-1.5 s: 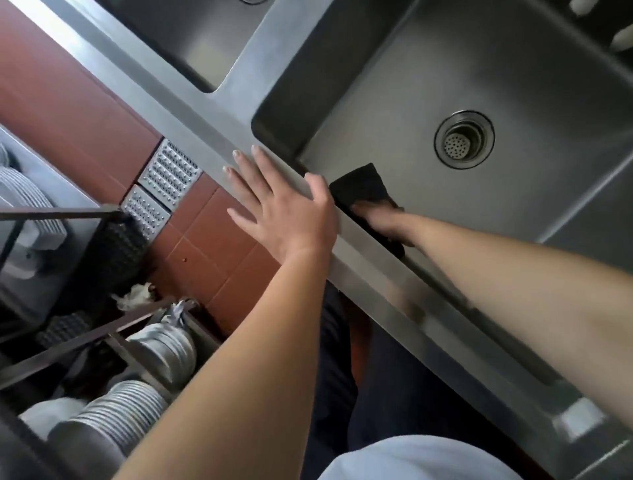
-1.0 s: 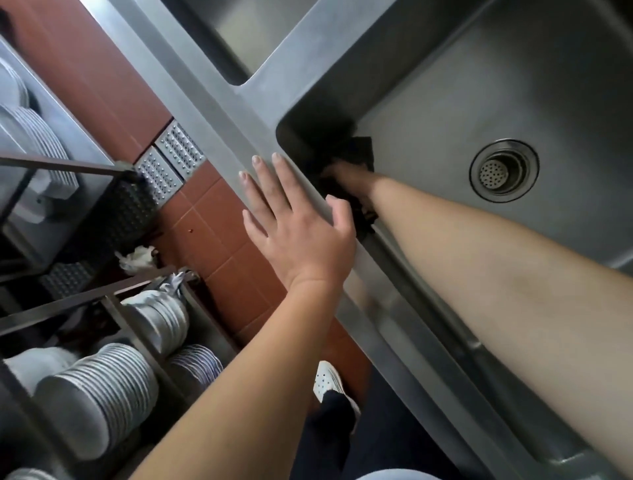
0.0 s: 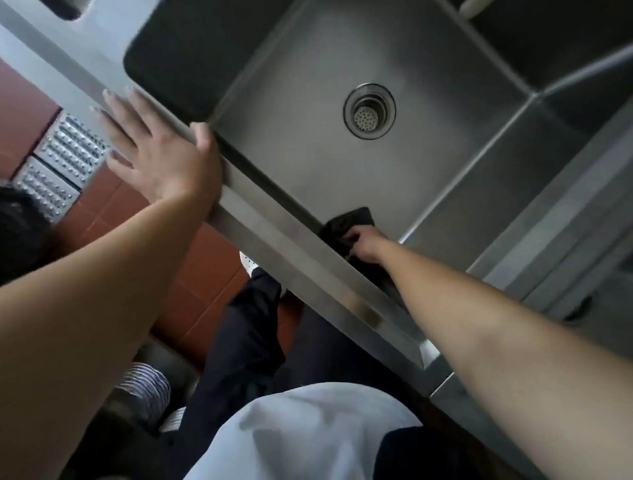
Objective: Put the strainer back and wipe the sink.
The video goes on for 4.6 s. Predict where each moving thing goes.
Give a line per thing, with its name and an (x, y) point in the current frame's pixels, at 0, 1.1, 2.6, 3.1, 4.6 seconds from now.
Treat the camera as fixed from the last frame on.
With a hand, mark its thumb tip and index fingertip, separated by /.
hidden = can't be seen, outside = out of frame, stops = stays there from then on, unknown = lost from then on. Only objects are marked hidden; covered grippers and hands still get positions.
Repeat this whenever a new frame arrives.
dark gray cleaning cloth: (351, 233) (351, 282) (392, 332) (565, 401) outside
left hand: (193, 125)/(129, 92) (275, 219)/(272, 174) (239, 236)/(273, 188) (540, 445)/outside (567, 439)/outside
right hand: (348, 257)/(342, 241) (355, 326)/(329, 309) (381, 365)/(406, 327) (613, 410)/(580, 391) outside

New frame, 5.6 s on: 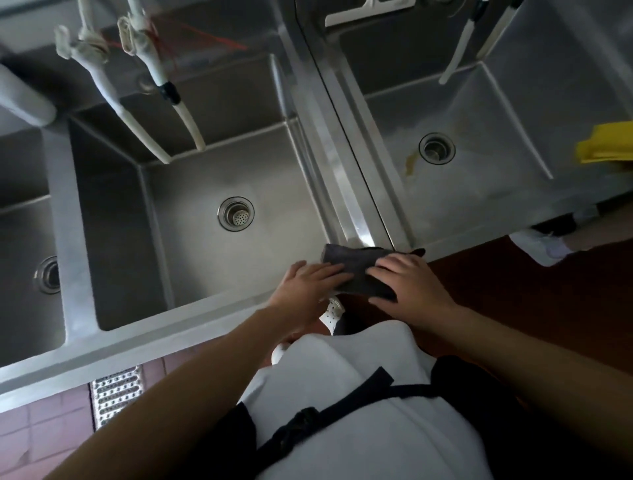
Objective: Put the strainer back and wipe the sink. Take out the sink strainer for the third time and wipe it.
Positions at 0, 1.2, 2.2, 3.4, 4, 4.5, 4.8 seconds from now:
dark gray cleaning cloth: (364, 269) (226, 239) (266, 222) (260, 222) (260, 222) (263, 220) (269, 224)
perforated metal sink strainer: (238, 216) (238, 216) (238, 216) (251, 215) (278, 218) (276, 232) (291, 208)
left hand: (331, 300)/(350, 272) (203, 232)/(205, 219) (228, 221)/(209, 209) (237, 211)/(237, 205) (244, 219)/(247, 207) (252, 226)/(253, 216) (261, 220)/(259, 217)
right hand: (371, 299)/(369, 271) (236, 244)/(240, 243) (271, 244)/(271, 224) (270, 217)/(275, 204) (270, 222)/(276, 209) (279, 234)/(270, 216) (279, 216)/(287, 198)

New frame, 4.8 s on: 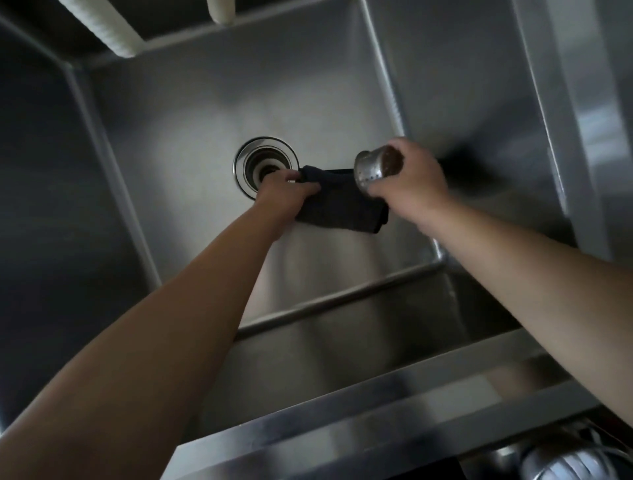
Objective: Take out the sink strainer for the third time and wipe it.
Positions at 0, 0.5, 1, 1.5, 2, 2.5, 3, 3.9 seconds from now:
dark gray cleaning cloth: (341, 201) (337, 197) (359, 213) (341, 135) (350, 148) (335, 144) (347, 141) (326, 264)
perforated metal sink strainer: (376, 168) (341, 188) (352, 197) (353, 179) (359, 185) (352, 180) (355, 184) (349, 164)
left hand: (317, 187)/(310, 179) (319, 179)/(322, 170) (326, 143)/(344, 163) (304, 135)/(337, 154) (339, 140)/(377, 169) (324, 155)/(342, 161) (334, 151)/(350, 160) (305, 254)/(304, 267)
right hand: (362, 188)/(375, 150) (340, 214)/(348, 173) (340, 200)/(360, 184) (348, 203)/(357, 158) (365, 163)/(361, 190) (354, 204)/(346, 148) (359, 203)/(357, 159) (341, 184)/(343, 135)

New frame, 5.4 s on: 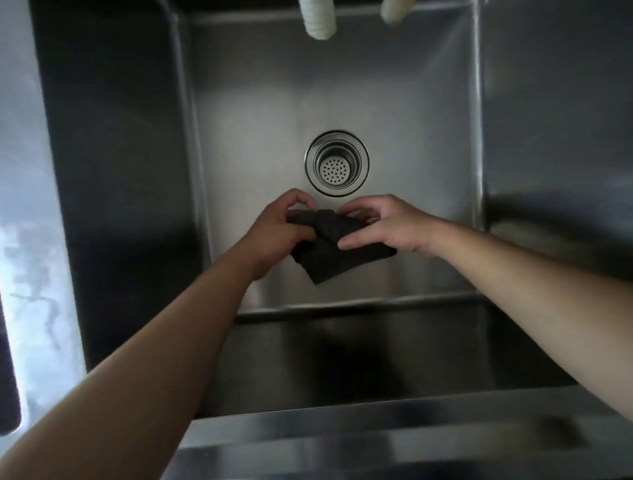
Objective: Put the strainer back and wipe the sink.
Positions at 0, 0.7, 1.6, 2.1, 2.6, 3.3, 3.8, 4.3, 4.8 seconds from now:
dark gray cleaning cloth: (336, 245) (362, 74) (320, 171) (319, 267) (449, 288) hidden hidden hidden outside
left hand: (311, 238)/(319, 212) (319, 140)/(337, 118) (259, 252)/(254, 211) (273, 261)/(270, 213) (363, 321)/(343, 236) unknown
right hand: (338, 245)/(333, 214) (378, 140)/(380, 125) (332, 198)/(326, 171) (343, 279)/(329, 266) (459, 308)/(470, 268) unknown

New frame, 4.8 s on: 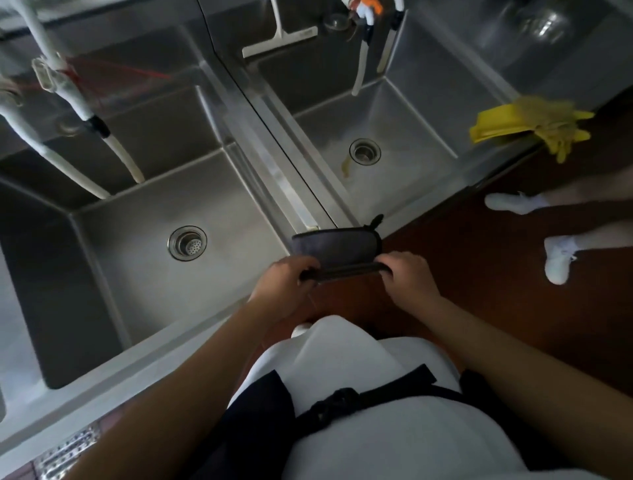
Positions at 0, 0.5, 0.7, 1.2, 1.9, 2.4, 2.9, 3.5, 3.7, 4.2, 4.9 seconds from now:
dark gray cleaning cloth: (338, 252) (338, 243) (338, 239) (368, 202) (413, 141) (364, 113) (367, 188) (303, 125) (303, 142) (319, 159) (320, 164)
left hand: (311, 282)/(317, 267) (312, 258)/(318, 234) (320, 277)/(321, 243) (341, 184)/(354, 168) (360, 127)/(336, 114) (325, 148)/(295, 133) (320, 154)/(293, 136) stops
right hand: (384, 268)/(377, 261) (351, 252)/(354, 227) (356, 260)/(349, 227) (397, 200)/(383, 203) (408, 138)/(402, 139) (362, 117)/(353, 105) (369, 206)/(357, 195) (286, 135)/(286, 123) (294, 160)/(288, 150) (313, 173)/(304, 163) (323, 184)/(310, 179)

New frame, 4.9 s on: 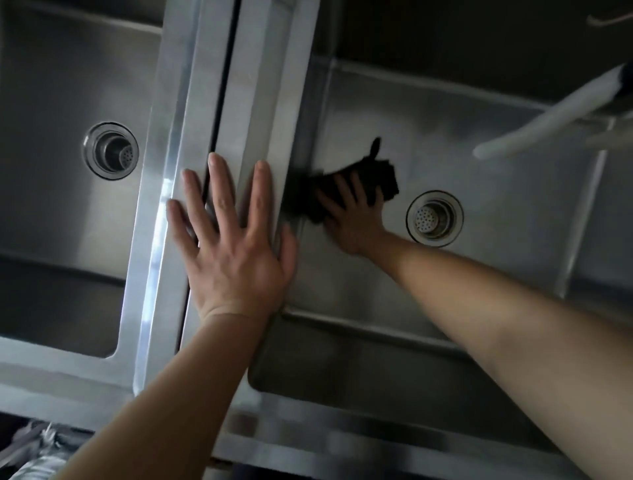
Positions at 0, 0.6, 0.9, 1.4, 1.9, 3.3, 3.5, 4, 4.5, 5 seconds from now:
dark gray cleaning cloth: (350, 188) (416, 306) (457, 332) (472, 335) (497, 320) (515, 236) (563, 158) (597, 215) (553, 325) (555, 293)
left hand: (283, 226)/(255, 165) (294, 238)/(261, 164) (301, 244)/(268, 168) (429, 348)/(451, 323) (472, 352)/(484, 330) (488, 265)/(484, 223) (560, 181)/(528, 139) (574, 247)/(576, 203) (519, 350)/(545, 329) (461, 277)/(477, 235)
right hand: (325, 221)/(319, 194) (442, 328)/(397, 329) (453, 341)/(426, 312) (584, 407)/(587, 361) outside outside outside outside outside (613, 327)/(618, 270)

